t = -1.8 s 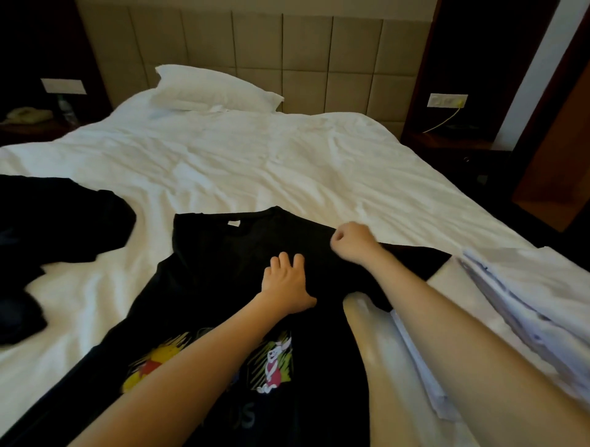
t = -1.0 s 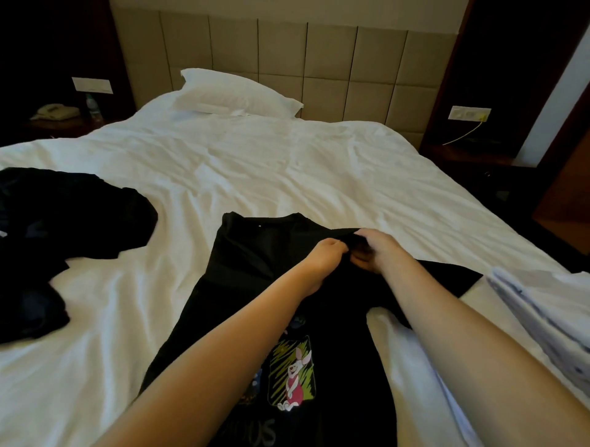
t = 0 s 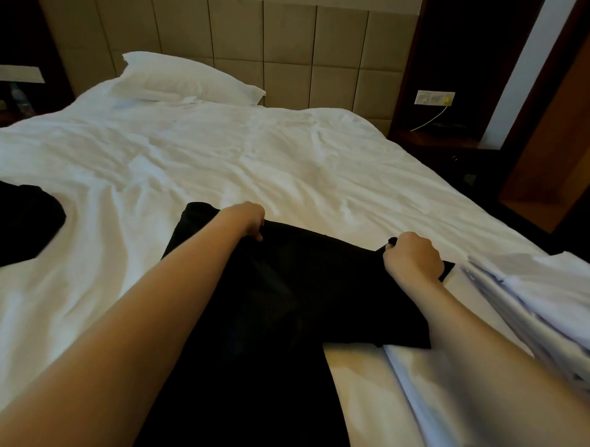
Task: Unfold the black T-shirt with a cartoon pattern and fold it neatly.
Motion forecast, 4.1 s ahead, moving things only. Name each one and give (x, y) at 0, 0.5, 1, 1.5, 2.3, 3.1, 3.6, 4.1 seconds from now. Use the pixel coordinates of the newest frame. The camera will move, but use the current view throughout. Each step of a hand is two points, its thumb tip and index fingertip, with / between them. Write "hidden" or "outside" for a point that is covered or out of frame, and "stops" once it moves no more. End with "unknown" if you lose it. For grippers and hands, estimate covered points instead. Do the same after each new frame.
black T-shirt with cartoon pattern: (258, 346) (267, 337) (258, 366) (249, 407) (244, 338) (247, 338) (247, 328) (246, 339)
left hand: (258, 237)/(255, 224) (268, 226)/(276, 212) (287, 267)/(285, 244) (346, 329)/(337, 297) (402, 259)/(408, 267) (412, 297)/(404, 279) (413, 299)/(410, 308) (427, 300)/(421, 289)
right hand: (398, 247)/(399, 257) (400, 238)/(414, 243) (414, 259)/(440, 241) (417, 281)/(414, 292) (433, 258)/(433, 258) (429, 254)/(431, 268) (412, 258)/(422, 260) (438, 259)/(445, 265)

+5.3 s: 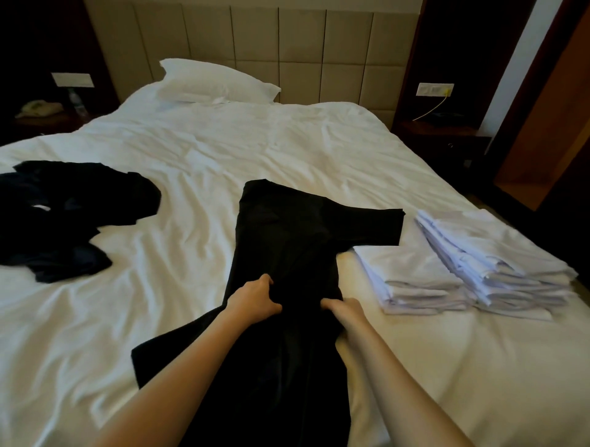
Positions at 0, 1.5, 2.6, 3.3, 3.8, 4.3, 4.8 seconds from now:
black T-shirt with cartoon pattern: (290, 300) (282, 339) (279, 358) (276, 363) (278, 357) (280, 359) (284, 347)
left hand: (281, 304)/(272, 284) outside outside outside outside outside (262, 332)/(256, 303)
right hand: (319, 305)/(323, 310) (315, 426)/(319, 421) outside outside outside outside (382, 338)/(384, 318)

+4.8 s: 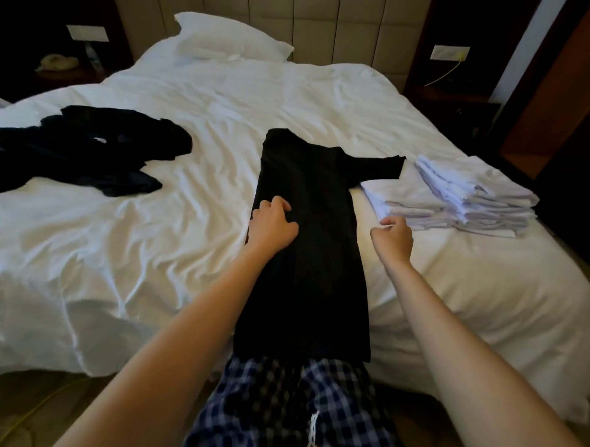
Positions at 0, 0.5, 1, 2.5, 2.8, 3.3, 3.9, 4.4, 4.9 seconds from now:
black T-shirt with cartoon pattern: (306, 235) (309, 224) (310, 215) (302, 209) (304, 206) (302, 202) (302, 239) (301, 238) (303, 245)
left hand: (291, 222)/(286, 206) (323, 180)/(322, 172) (330, 171)/(331, 167) (283, 149)/(257, 141) (285, 142)/(273, 148) (276, 160)/(272, 149) (247, 218)/(268, 214) (286, 211)/(295, 212) (293, 216)/(299, 203)
right hand: (378, 234)/(381, 223) (387, 174)/(391, 179) (379, 166)/(387, 167) (327, 160)/(349, 158) (324, 159)/(336, 163) (333, 153)/(335, 145) (362, 214)/(336, 213) (316, 224)/(332, 188) (340, 207)/(350, 211)

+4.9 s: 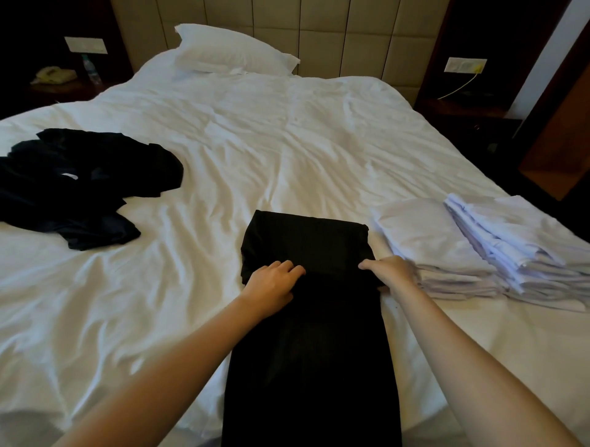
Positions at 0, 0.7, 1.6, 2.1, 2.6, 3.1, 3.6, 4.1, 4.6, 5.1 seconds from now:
black T-shirt with cartoon pattern: (312, 313) (312, 313) (309, 268) (312, 279) (309, 274) (310, 279) (311, 276) (309, 276) (310, 253) (310, 251)
left hand: (299, 280)/(307, 261) (275, 244)/(248, 236) (271, 206)/(269, 217) (270, 263)/(270, 256) (262, 317)/(258, 295) (221, 348)/(263, 339) (215, 342)/(257, 332) (242, 365)/(270, 343) (260, 286)/(256, 298) (255, 268)/(252, 284)
right hand: (359, 265)/(371, 267) (355, 243)/(370, 251) (345, 212)/(353, 216) (343, 254)/(350, 254) (351, 314)/(359, 306) (392, 363)/(354, 333) (372, 353)/(355, 336) (390, 380)/(359, 354) (357, 294)/(367, 311) (362, 292)/(371, 305)

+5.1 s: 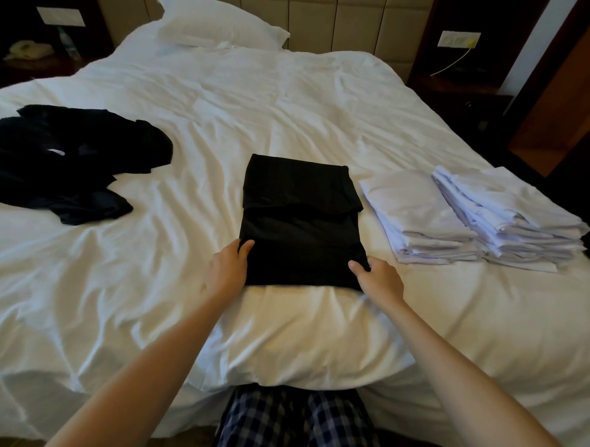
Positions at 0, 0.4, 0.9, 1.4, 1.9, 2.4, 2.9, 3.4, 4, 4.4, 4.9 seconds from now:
black T-shirt with cartoon pattern: (301, 221) (300, 221) (301, 230) (302, 236) (303, 233) (305, 250) (304, 253) (352, 210) (404, 213) (415, 214) (424, 201)
left hand: (248, 238)/(245, 254) (242, 217)/(221, 211) (268, 175)/(242, 178) (268, 171)/(261, 178) (249, 204)/(253, 194) (222, 246)/(247, 247) (247, 260)/(254, 262) (319, 207)/(298, 180) (377, 201)/(367, 184) (389, 194)/(377, 177) (359, 175)/(341, 150)
right hand: (352, 259)/(360, 271) (358, 236)/(373, 229) (333, 188)/(350, 180) (331, 185)/(339, 185) (357, 197)/(356, 190) (383, 254)/(354, 245) (339, 246)/(334, 247) (386, 216)/(382, 213) (427, 223)/(438, 226) (431, 221)/(452, 230) (422, 206)/(429, 194)

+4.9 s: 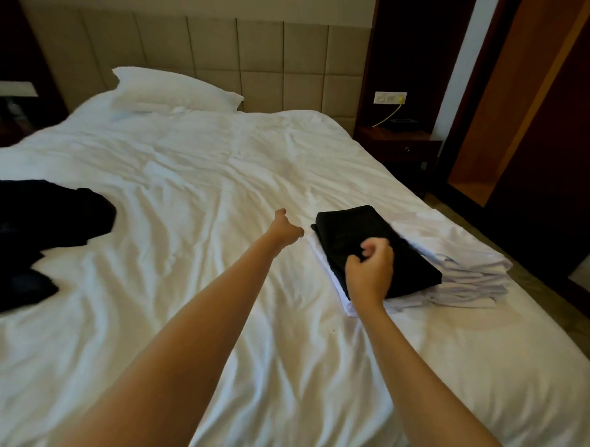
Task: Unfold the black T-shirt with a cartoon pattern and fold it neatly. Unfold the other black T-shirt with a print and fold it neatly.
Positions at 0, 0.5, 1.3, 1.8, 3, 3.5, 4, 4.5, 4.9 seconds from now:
other black T-shirt: (18, 284) (18, 284) outside outside (91, 372) (108, 398) (167, 417) (179, 366) (174, 378)
left hand: (299, 232)/(281, 209) (148, 253)/(141, 228) (22, 302)/(38, 295) (91, 350)/(99, 349) (200, 337)/(203, 346) (101, 386)/(92, 364) (179, 341)/(185, 356) (144, 212)/(160, 220) (183, 259)/(186, 241)
right hand: (358, 259)/(361, 248) (195, 272)/(196, 254) (133, 330)/(129, 320) (125, 312)/(123, 324) (229, 369)/(204, 367) (200, 434)/outside (227, 327)/(215, 325) (269, 227)/(262, 231) (219, 239)/(193, 216)

